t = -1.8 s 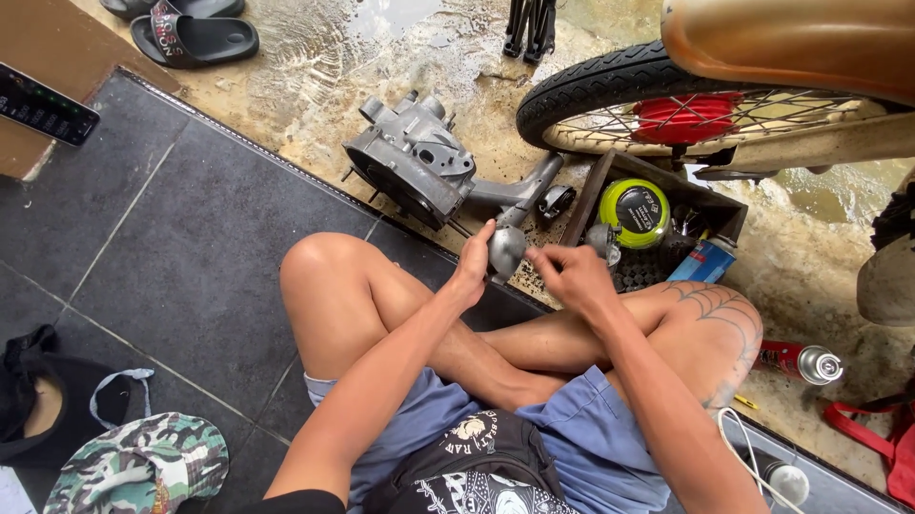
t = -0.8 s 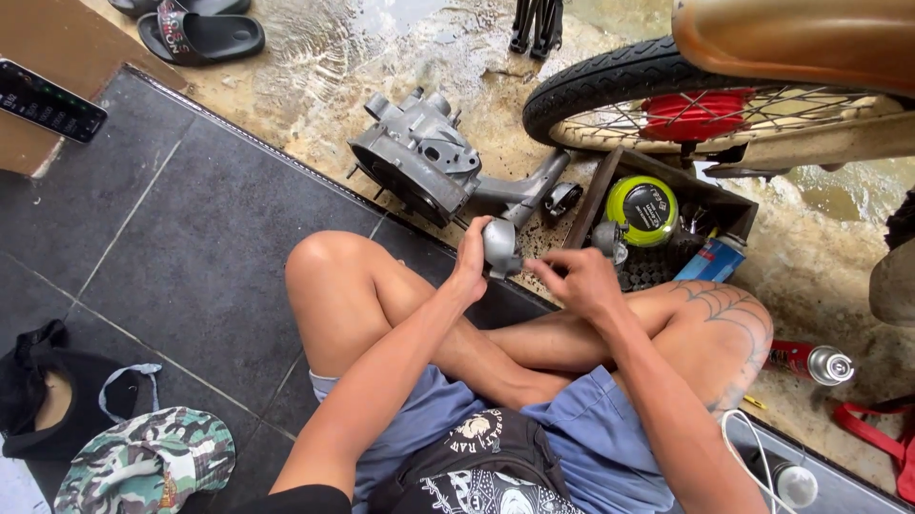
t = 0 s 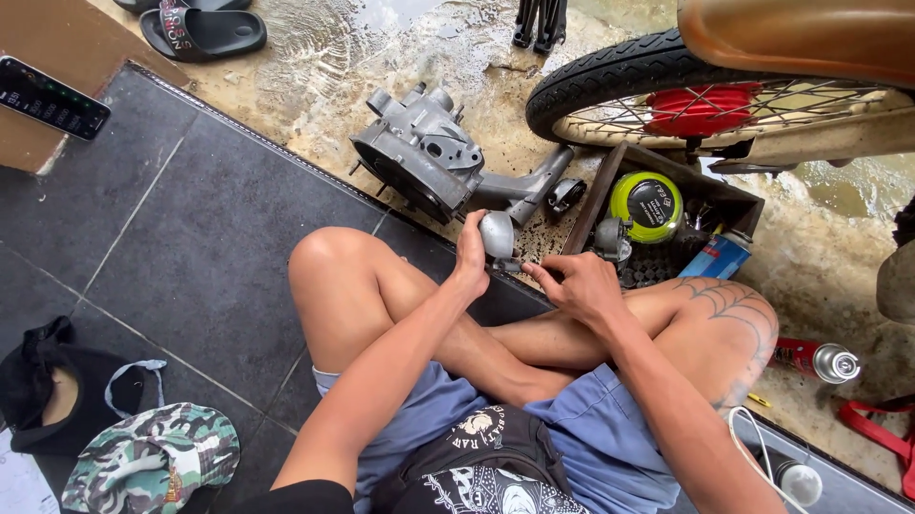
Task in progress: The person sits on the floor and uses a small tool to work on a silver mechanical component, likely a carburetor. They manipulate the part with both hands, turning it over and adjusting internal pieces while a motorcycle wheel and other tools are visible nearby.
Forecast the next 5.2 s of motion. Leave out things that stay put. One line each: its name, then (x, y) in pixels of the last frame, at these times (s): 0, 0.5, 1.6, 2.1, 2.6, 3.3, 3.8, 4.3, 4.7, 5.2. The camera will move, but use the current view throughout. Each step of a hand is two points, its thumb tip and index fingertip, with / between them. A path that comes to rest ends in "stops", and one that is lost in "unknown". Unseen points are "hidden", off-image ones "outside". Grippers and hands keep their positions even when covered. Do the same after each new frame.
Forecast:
small rounded silver metal engine component: (497, 240) (507, 249) (500, 239) (520, 248) (521, 251) (521, 242) stops
small thin dark scraping tool: (516, 264) (517, 277) (518, 270) (538, 244) (541, 245) (541, 240) (542, 238) (543, 240) (543, 235) (535, 250)
left hand: (489, 202)/(490, 218) (510, 211)/(520, 227) (488, 203)/(497, 211) (510, 207)/(525, 223) (523, 283)/(511, 235) (524, 266)/(513, 226) (525, 264)/(509, 224) (528, 267)/(513, 226) (534, 258)/(516, 227) (526, 260)/(503, 240)
right hand: (529, 265)/(550, 284) (513, 282)/(534, 296) (526, 266)/(542, 282) (544, 234)/(556, 267) (553, 241)/(567, 272) (547, 233)/(560, 273) (553, 232)/(562, 275) (550, 234)/(553, 272) (550, 229)/(557, 270) (546, 245)/(559, 275)

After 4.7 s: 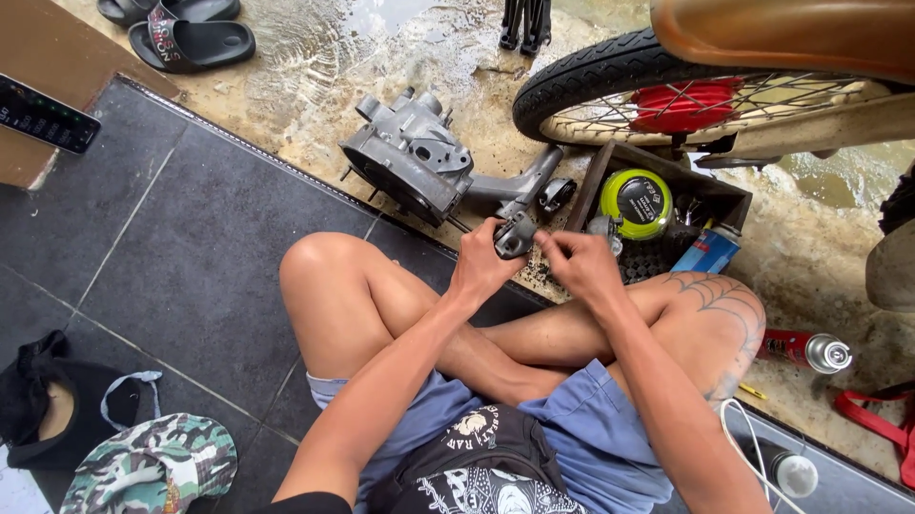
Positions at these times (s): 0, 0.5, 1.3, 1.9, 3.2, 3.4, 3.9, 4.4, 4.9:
left hand: (524, 257)/(506, 227) (516, 260)/(493, 241) (514, 258)/(490, 238) (523, 258)/(497, 238) (517, 262)/(510, 231) (519, 259)/(508, 230) (529, 264)/(518, 228) (527, 257)/(509, 224) (523, 257)/(507, 224)
right hand: (538, 228)/(547, 269) (535, 244)/(549, 274) (529, 250)/(542, 281) (541, 240)/(542, 266) (538, 244)/(550, 247) (542, 240)/(553, 243) (542, 233)/(541, 239) (541, 232)/(543, 238) (536, 239)/(539, 241)

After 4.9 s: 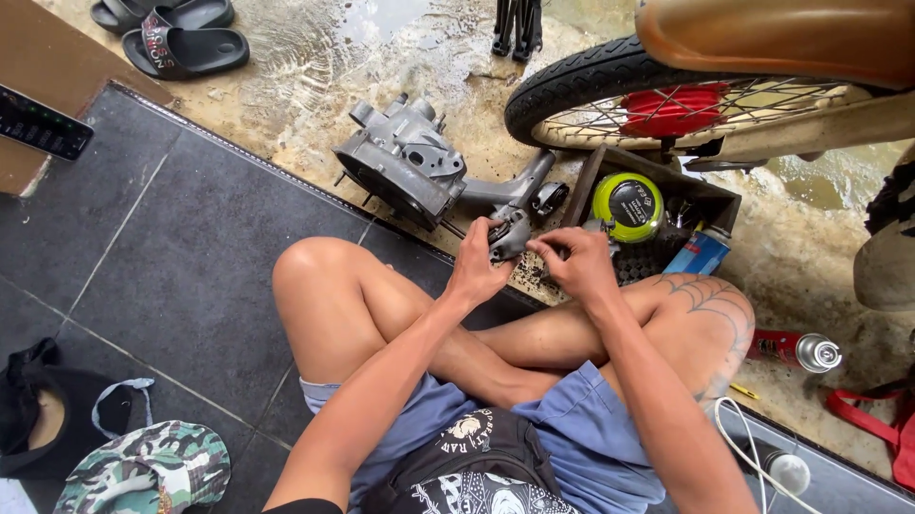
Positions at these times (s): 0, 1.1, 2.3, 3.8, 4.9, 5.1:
small rounded silver metal engine component: (509, 237) (512, 237) (511, 237) (509, 241) (497, 250) (505, 261)
small thin dark scraping tool: (525, 244) (527, 239) (527, 241) (538, 226) (516, 250) (518, 242)
left hand: (516, 259)/(499, 227) (523, 263)/(504, 225) (519, 259)/(503, 226) (524, 257)/(501, 228) (488, 213)/(495, 234) (498, 226)/(500, 246)
right hand: (528, 241)/(532, 243) (531, 235)/(532, 240) (534, 241)/(535, 243) (550, 225)/(546, 234) (523, 242)/(522, 249) (522, 234)/(521, 245)

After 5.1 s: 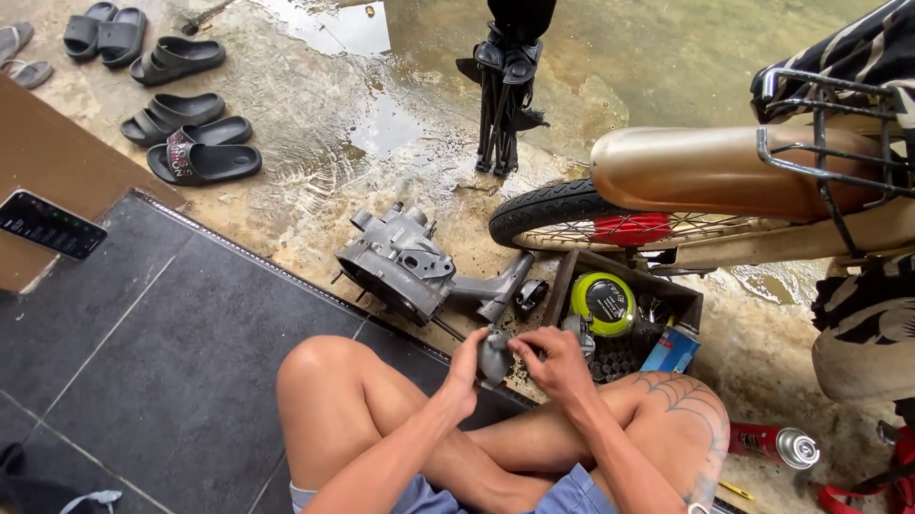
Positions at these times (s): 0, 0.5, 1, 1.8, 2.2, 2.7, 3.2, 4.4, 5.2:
small rounded silver metal engine component: (493, 358) (498, 350) (502, 347) (497, 348) (502, 352) (503, 352) (514, 351) (494, 291) (504, 304)
small thin dark scraping tool: (506, 343) (513, 345) (515, 343) (506, 341) (510, 320) (512, 318) (529, 322) (504, 259) (524, 272)
left hand: (486, 326)/(488, 343) (487, 320)/(490, 338) (489, 319)/(503, 331) (482, 324)/(489, 333) (496, 320)/(503, 335) (498, 319)/(507, 337) (513, 323)/(518, 341) (484, 260)/(506, 270) (498, 277)/(511, 292)
right hand: (510, 336)/(509, 345) (514, 339)/(516, 346) (516, 341)/(519, 341) (509, 331)/(512, 340) (517, 316)/(520, 325) (521, 315)/(524, 328) (543, 313)/(541, 331) (514, 249)/(517, 261) (542, 267)/(544, 285)

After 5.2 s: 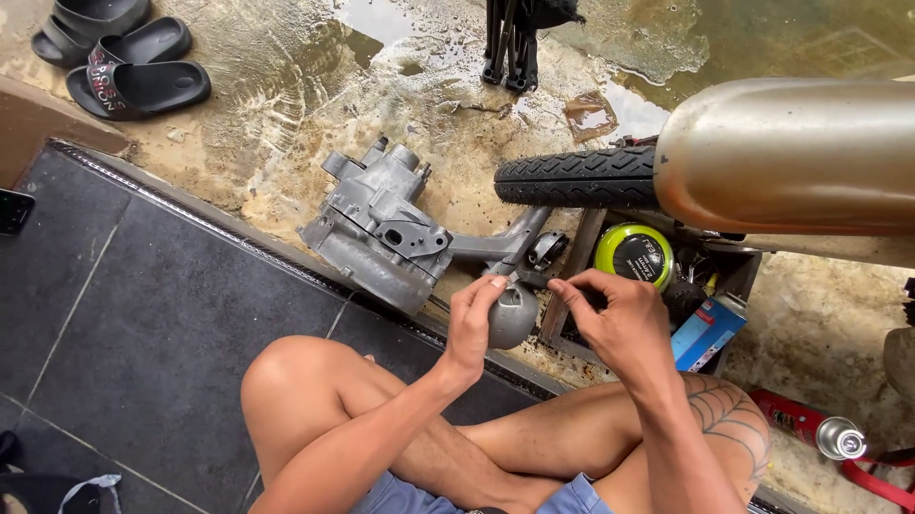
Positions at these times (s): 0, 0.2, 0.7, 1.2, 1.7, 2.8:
small thin dark scraping tool: (538, 280) (528, 284) (555, 281) (549, 302) (552, 291) (551, 306)
left hand: (504, 279)/(520, 296) (505, 281)/(519, 299) (516, 280)/(521, 282) (534, 318)/(523, 274) (534, 313)/(524, 272) (536, 325)/(533, 286)
right hand: (563, 278)/(564, 298) (549, 279)/(549, 296) (571, 275)/(573, 291) (565, 290)/(559, 310) (566, 278)/(563, 292) (564, 299)/(560, 306)

